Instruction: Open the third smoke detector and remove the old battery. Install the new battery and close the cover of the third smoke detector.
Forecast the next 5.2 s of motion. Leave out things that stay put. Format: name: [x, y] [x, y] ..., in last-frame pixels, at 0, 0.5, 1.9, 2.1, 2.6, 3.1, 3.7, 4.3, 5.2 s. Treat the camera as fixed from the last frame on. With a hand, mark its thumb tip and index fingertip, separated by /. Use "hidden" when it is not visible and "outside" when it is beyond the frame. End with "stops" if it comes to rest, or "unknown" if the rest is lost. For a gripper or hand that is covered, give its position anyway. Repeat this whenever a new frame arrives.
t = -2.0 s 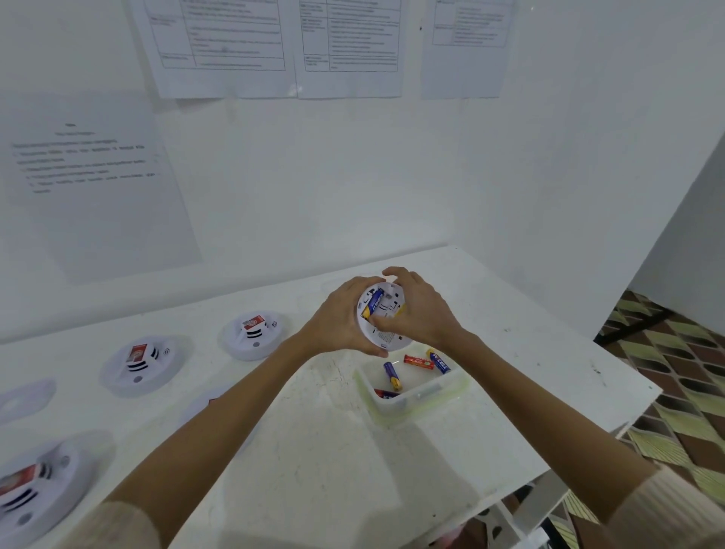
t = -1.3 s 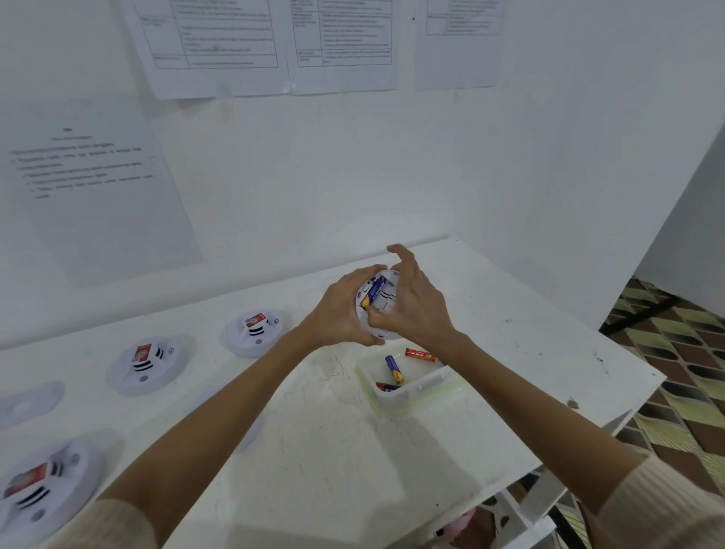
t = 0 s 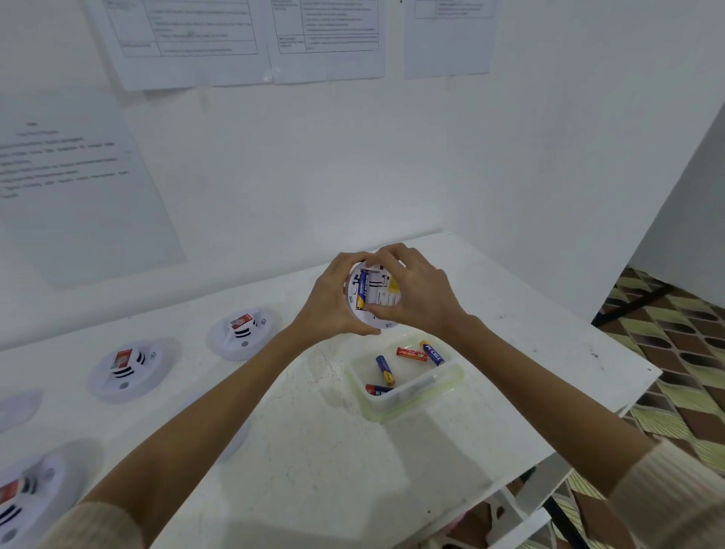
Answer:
white round smoke detector: [377, 294] [369, 287] [375, 300] [377, 308] [368, 305] [339, 280] [323, 266] [319, 265] [321, 258]
blue and yellow battery: [361, 289] [362, 285] [369, 301] [384, 287] [411, 359] stops
left hand: [390, 327]/[376, 259] [385, 323]/[372, 255] [382, 335]/[385, 264] [374, 345]/[379, 274] [360, 340]/[367, 272] [332, 318]/[332, 249] [320, 299]/[315, 239] [322, 298]/[307, 242] [323, 289]/[308, 232]
right hand: [364, 303]/[370, 263] [361, 305]/[365, 258] [371, 306]/[365, 297] [389, 276]/[380, 275] [399, 309]/[389, 307] [358, 285]/[354, 267] [345, 251]/[341, 249] [367, 286]/[347, 285] [346, 228]/[344, 219]

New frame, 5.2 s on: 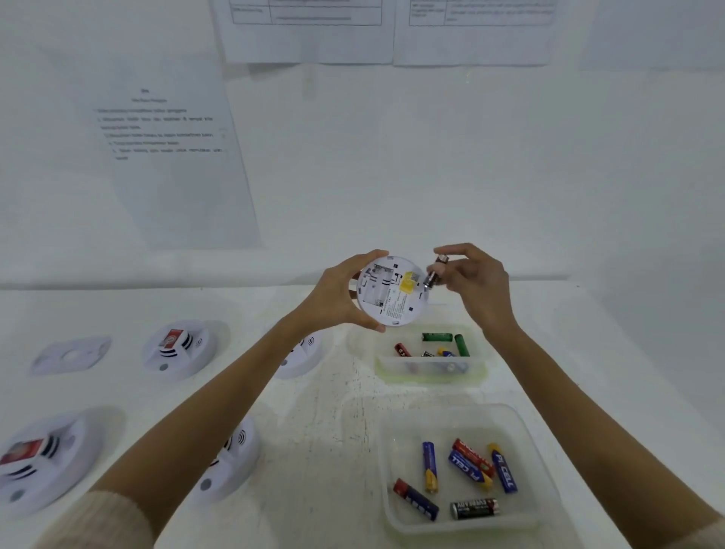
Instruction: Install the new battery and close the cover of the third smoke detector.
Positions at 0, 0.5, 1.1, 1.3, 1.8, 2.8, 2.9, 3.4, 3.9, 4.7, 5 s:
white round smoke detector: [392, 291] [402, 290] [403, 304] [405, 301] [396, 306] [396, 299] [396, 298] [391, 292] [393, 290] [373, 272] [281, 273]
black battery: [435, 273] [396, 286] [396, 301] [399, 300] [388, 301] [389, 294] [390, 293] [391, 287] [392, 281] [363, 269] [271, 270]
green battery: [437, 336] [437, 336] [437, 336] [437, 336] [437, 336] hidden hidden [380, 282] [382, 280] [353, 269] [260, 271]
left hand: [383, 330]/[385, 255] [396, 331]/[400, 255] [395, 344]/[405, 268] [402, 341]/[408, 266] [387, 344]/[392, 271] [390, 337]/[394, 263] [392, 337]/[398, 262] [389, 332]/[390, 259] [392, 333]/[396, 257] [372, 317]/[361, 236] [276, 314]/[265, 236]
right hand: [432, 264]/[433, 252] [401, 264]/[404, 263] [395, 283]/[405, 284] [399, 278]/[412, 282] [441, 319]/[434, 324] [411, 281]/[408, 273] [393, 298]/[386, 301] [373, 292]/[369, 282] [371, 294]/[395, 269] [376, 313]/[387, 249] [298, 316]/[296, 246]

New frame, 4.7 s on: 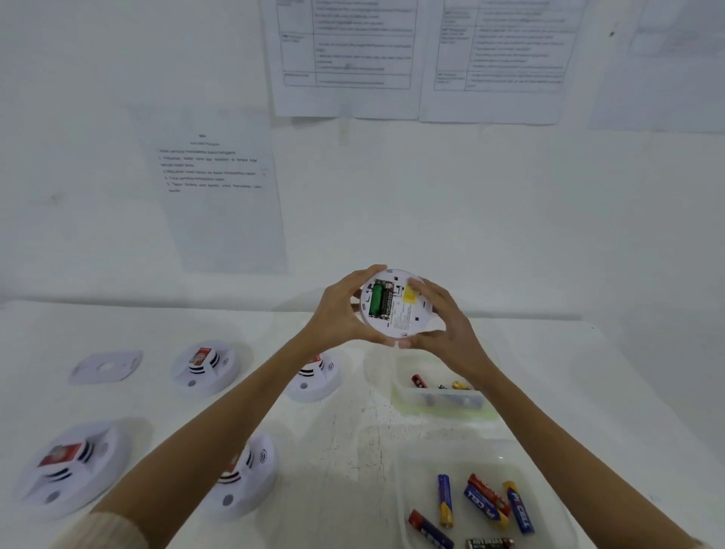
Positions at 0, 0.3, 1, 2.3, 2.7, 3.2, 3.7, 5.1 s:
white round smoke detector: [395, 303] [311, 299] [66, 330] [45, 343] [48, 336] [53, 333] [46, 336] [49, 323]
white oval cover plate: [107, 367] [107, 367] [107, 367] [104, 300] [59, 335] [51, 329] [48, 332] [43, 323]
black battery: [386, 300] [302, 297] [53, 331] [34, 345] hidden hidden hidden hidden
green battery: [376, 299] [280, 297] [7, 333] outside hidden hidden hidden hidden
left hand: [393, 345]/[386, 270] [304, 338]/[299, 265] [61, 371]/[56, 300] [44, 384]/[37, 314] [45, 373]/[49, 303] [52, 372]/[48, 299] [41, 374]/[46, 302] [51, 357]/[46, 290]
right hand: [396, 342]/[409, 282] [324, 341]/[326, 276] [81, 364]/[83, 299] [98, 318]/[112, 292] [75, 362]/[59, 330] [70, 346]/[47, 331] [59, 348]/[53, 333] [26, 343]/[62, 274]

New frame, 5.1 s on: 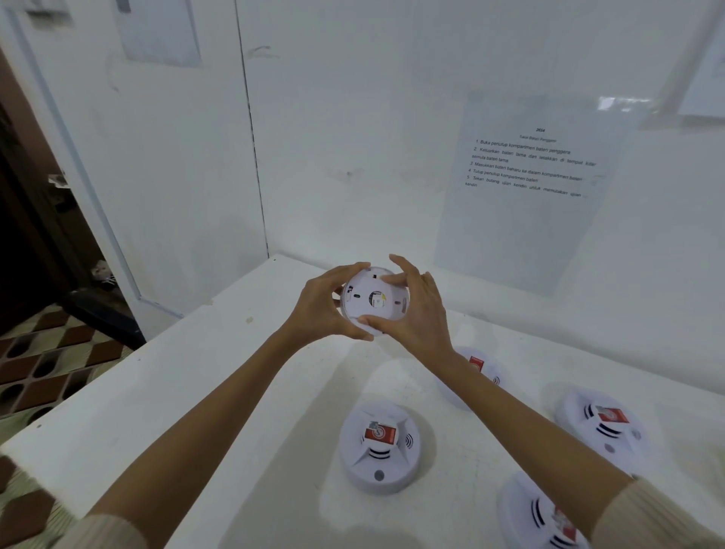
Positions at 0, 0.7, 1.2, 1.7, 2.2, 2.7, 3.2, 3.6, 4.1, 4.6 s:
white round smoke detector: [374, 300] [373, 294] [385, 290] [393, 291] [403, 290] [399, 288] [400, 287] [402, 290] stops
white oval cover plate: [376, 300] [375, 283] hidden hidden hidden hidden hidden hidden hidden hidden
left hand: [378, 335]/[371, 266] [372, 300]/[370, 268] [367, 286]/[376, 268] [377, 283]/[380, 259] [391, 304]/[394, 252] [385, 304]/[389, 248] [387, 304]/[390, 246] [388, 307]/[393, 251] [385, 325]/[392, 253] [380, 327]/[389, 256]
right hand: [356, 314]/[389, 255] [399, 305]/[397, 279] [412, 277]/[406, 289] [389, 313]/[416, 262] [393, 312]/[422, 254] [389, 310]/[417, 251] [392, 309]/[419, 251] [398, 330]/[421, 260] [399, 325]/[424, 261] [398, 331]/[421, 266]

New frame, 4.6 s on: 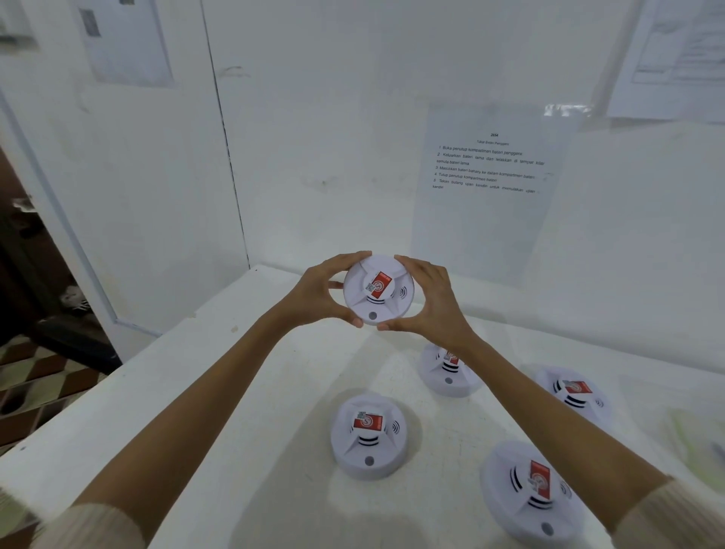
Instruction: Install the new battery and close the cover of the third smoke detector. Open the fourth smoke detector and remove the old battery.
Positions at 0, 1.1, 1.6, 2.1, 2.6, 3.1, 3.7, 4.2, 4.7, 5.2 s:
white round smoke detector: [378, 290] [381, 290] [379, 290] [378, 290] [377, 289] [373, 318] [369, 344] [369, 345] [375, 352] [375, 352]
left hand: [362, 323]/[366, 256] [365, 321]/[370, 256] [364, 321]/[369, 257] [363, 321]/[369, 257] [362, 321]/[367, 257] [356, 346]/[363, 291] [352, 370]/[365, 325] [351, 369]/[364, 324] [357, 371]/[366, 335] [368, 491]/[358, 400]
right hand: [379, 325]/[396, 264] [376, 321]/[397, 268] [377, 325]/[398, 264] [376, 325]/[397, 264] [373, 326]/[397, 261] [368, 352]/[385, 299] [358, 369]/[378, 334] [366, 373]/[381, 331] [383, 388]/[388, 346] [396, 477]/[394, 410]

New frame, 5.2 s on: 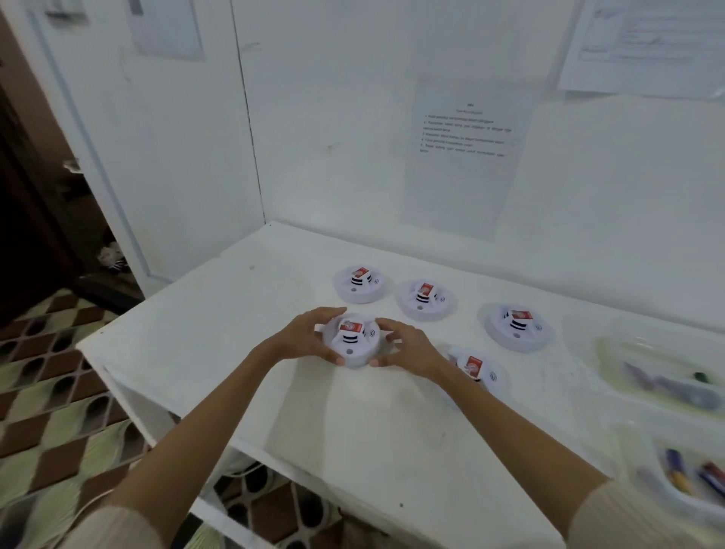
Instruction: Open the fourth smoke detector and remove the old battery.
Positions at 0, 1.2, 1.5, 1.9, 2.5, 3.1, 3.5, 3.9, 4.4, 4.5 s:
white round smoke detector: [352, 337] [360, 323] [361, 306] [352, 303] [351, 310] [341, 315] [299, 294] [318, 297] [491, 305] [543, 317]
white oval cover plate: hidden [370, 326] [367, 311] [355, 307] [352, 312] [344, 309] [366, 316] [370, 358] [393, 373] [393, 373]
left hand: [346, 365]/[346, 314] [361, 367]/[348, 288] [360, 351]/[350, 272] [351, 343]/[346, 267] [349, 349]/[350, 275] [333, 351]/[341, 281] [299, 334]/[299, 260] [315, 337]/[319, 259] [476, 350]/[492, 267] [525, 365]/[547, 278]
right hand: [369, 364]/[373, 323] [373, 331]/[372, 318] [370, 315]/[383, 296] [349, 333]/[357, 274] [353, 335]/[355, 283] [347, 329]/[343, 278] [363, 337]/[374, 293] [371, 373]/[377, 335] [538, 310]/[544, 275] [582, 331]/[590, 295]

